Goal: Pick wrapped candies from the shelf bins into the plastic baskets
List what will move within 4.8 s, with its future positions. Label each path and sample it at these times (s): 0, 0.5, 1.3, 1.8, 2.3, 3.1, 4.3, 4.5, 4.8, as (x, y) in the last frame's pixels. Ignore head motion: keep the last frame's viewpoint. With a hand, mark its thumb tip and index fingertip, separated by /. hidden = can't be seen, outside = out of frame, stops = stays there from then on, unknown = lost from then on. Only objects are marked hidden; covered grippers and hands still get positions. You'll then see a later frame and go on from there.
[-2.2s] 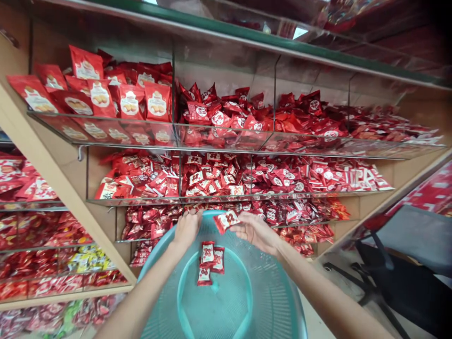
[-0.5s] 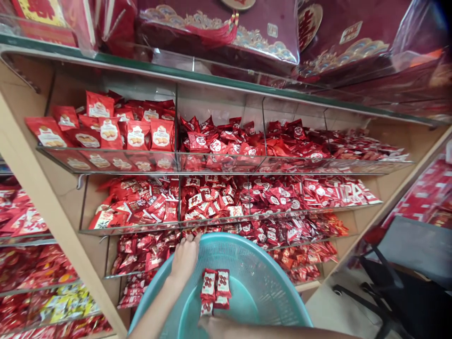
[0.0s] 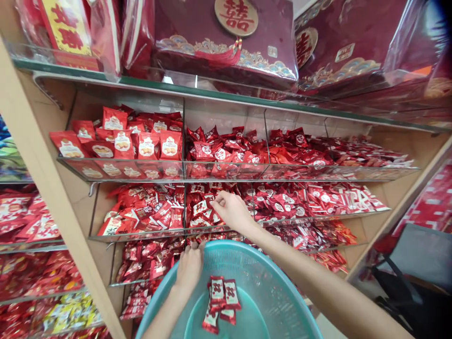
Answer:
teal plastic basket: (227, 301) (227, 298) (224, 307) (223, 328) outside outside (227, 316) (223, 318) (218, 318)
red and white wrapped candy: hidden (199, 205) (229, 223) (232, 241) (226, 281) (225, 301) (217, 298) stops
left hand: (200, 252)/(204, 243) (200, 252)/(203, 242) (202, 252)/(205, 242) (205, 253)/(208, 241) (207, 260)/(209, 250) (202, 260)/(203, 249) (197, 256)/(200, 245) (192, 257)/(195, 246) (189, 256)/(192, 245)
right hand: (213, 206)/(212, 212) (207, 202)/(209, 207) (234, 229)/(237, 216) (228, 251)/(229, 238) (219, 288)/(219, 284) (223, 296)/(236, 308) (199, 203)/(213, 202) (200, 204)/(209, 199) (210, 201)/(221, 204)

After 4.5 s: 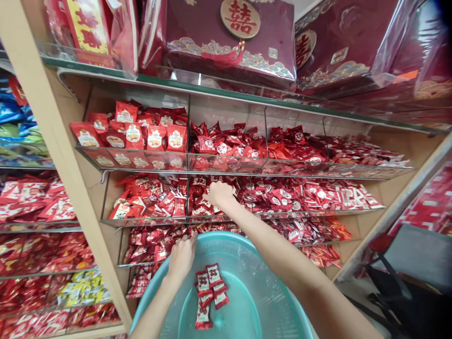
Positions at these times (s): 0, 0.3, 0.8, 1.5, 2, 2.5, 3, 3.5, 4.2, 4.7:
teal plastic basket: (220, 297) (216, 297) (224, 315) (223, 327) (223, 313) (220, 299) (219, 295) (216, 298) (217, 325) (216, 324)
red and white wrapped candy: hidden (211, 192) (222, 238) (213, 277) (207, 274) (203, 273) stops
red and white wrapped candy: hidden hidden hidden hidden hidden hidden (217, 180) (222, 192) (227, 260) (229, 278)
right hand: (202, 195)/(211, 192) (211, 192)/(221, 196) (229, 245)/(223, 245) (218, 282)/(212, 275) (207, 287)/(202, 262) (208, 228)/(207, 216) (215, 184)/(216, 176) (221, 197)/(217, 182) (224, 272)/(217, 259) (234, 276)/(229, 282)

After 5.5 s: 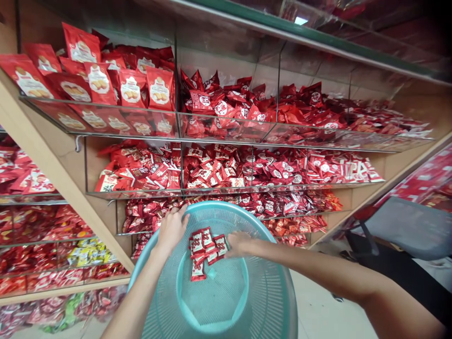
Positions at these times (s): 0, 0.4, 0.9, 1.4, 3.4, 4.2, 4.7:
teal plastic basket: (213, 281) (212, 273) (214, 270) (210, 268) (213, 250) (213, 253) (211, 277)
red and white wrapped candy: (220, 243) (218, 242) (234, 261) stops
left hand: (187, 214)/(186, 205) (186, 214)/(185, 205) (188, 215)/(188, 206) (185, 218)/(185, 208) (217, 191)/(216, 196) (202, 153)/(207, 152) (225, 236)/(242, 225)

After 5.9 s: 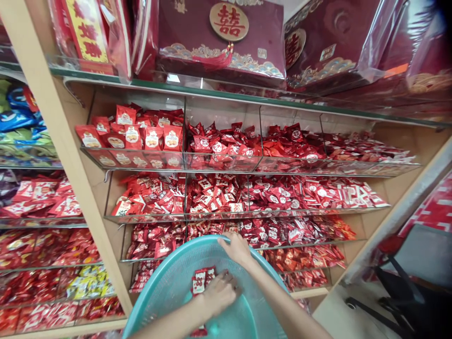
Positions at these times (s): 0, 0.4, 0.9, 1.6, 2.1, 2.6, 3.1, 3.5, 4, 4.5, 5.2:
teal plastic basket: (210, 298) (215, 287) (215, 289) (214, 296) (211, 302) (215, 319) (213, 311) (216, 309) (215, 314) (216, 312) (216, 317)
red and white wrapped candy: hidden hidden (208, 193) (210, 195) (210, 195) (224, 243) (225, 274) (224, 273) stops
left hand: (235, 295)/(236, 294) (215, 217)/(223, 219) (217, 202)/(201, 193) (215, 199)/(206, 186) (216, 196)/(205, 184) (226, 248)/(223, 226) (232, 286)/(229, 273) (234, 299)/(235, 272) (199, 203)/(203, 203) (198, 202)/(201, 207) (201, 191)/(206, 193)

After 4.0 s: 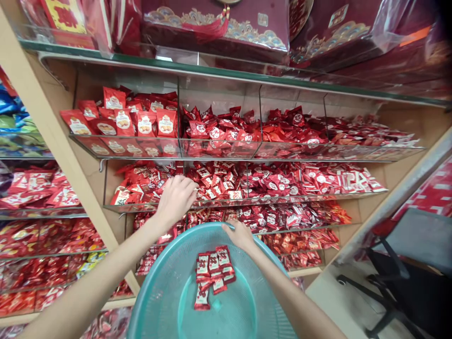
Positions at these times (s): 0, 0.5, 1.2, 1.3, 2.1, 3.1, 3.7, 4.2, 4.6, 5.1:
teal plastic basket: (215, 292) (216, 290) (216, 295) (216, 297) (212, 291) (210, 278) (209, 283) (209, 301) (213, 299) (211, 290)
red and white wrapped candy: hidden hidden hidden (202, 180) (208, 257) (207, 254) (207, 254) hidden hidden hidden
red and white wrapped candy: hidden hidden hidden hidden hidden (215, 190) (209, 192) (214, 251) (217, 251) (219, 251)
left hand: (196, 191)/(201, 191) (195, 190)/(199, 195) (198, 178)/(203, 181) (200, 183)/(204, 184) (206, 244)/(210, 249) (213, 192)/(215, 193) (209, 181)/(206, 183) (214, 239)/(211, 241) (213, 239)/(214, 241) (225, 266)/(224, 258)

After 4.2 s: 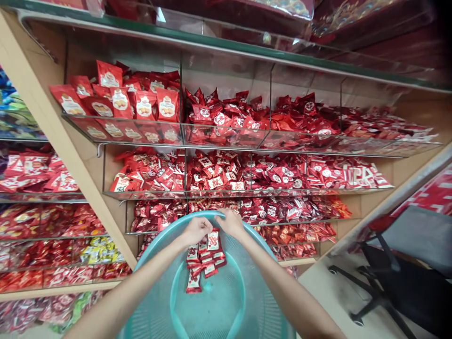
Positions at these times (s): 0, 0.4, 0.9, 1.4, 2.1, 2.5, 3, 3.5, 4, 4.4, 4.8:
teal plastic basket: (208, 286) (211, 284) (210, 277) (209, 270) (209, 267) (208, 265) (210, 291) (212, 277) (212, 275) (212, 272) (214, 267)
red and white wrapped candy: (213, 240) (216, 240) (219, 240) stops
red and white wrapped candy: hidden hidden hidden hidden (214, 163) (215, 174) (206, 230) (208, 239) (209, 237) (209, 237) (215, 239)
left hand: (214, 229)/(211, 231) (213, 228)/(214, 231) (224, 254)/(223, 247) (212, 168)/(214, 169) (212, 157)/(214, 160) (210, 161)/(207, 165) (203, 221)/(204, 224) (214, 237)/(207, 231) (210, 234)/(209, 228) (210, 234)/(210, 232) (224, 177)/(222, 179)
right hand: (216, 215)/(216, 210) (219, 216)/(219, 211) (219, 218)/(218, 213) (226, 218)/(225, 212) (228, 217)/(227, 213) (225, 215)/(224, 211) (224, 217)/(223, 212) (225, 216)/(224, 212) (224, 216)/(223, 211) (224, 214)/(223, 210) (231, 217)/(230, 212)

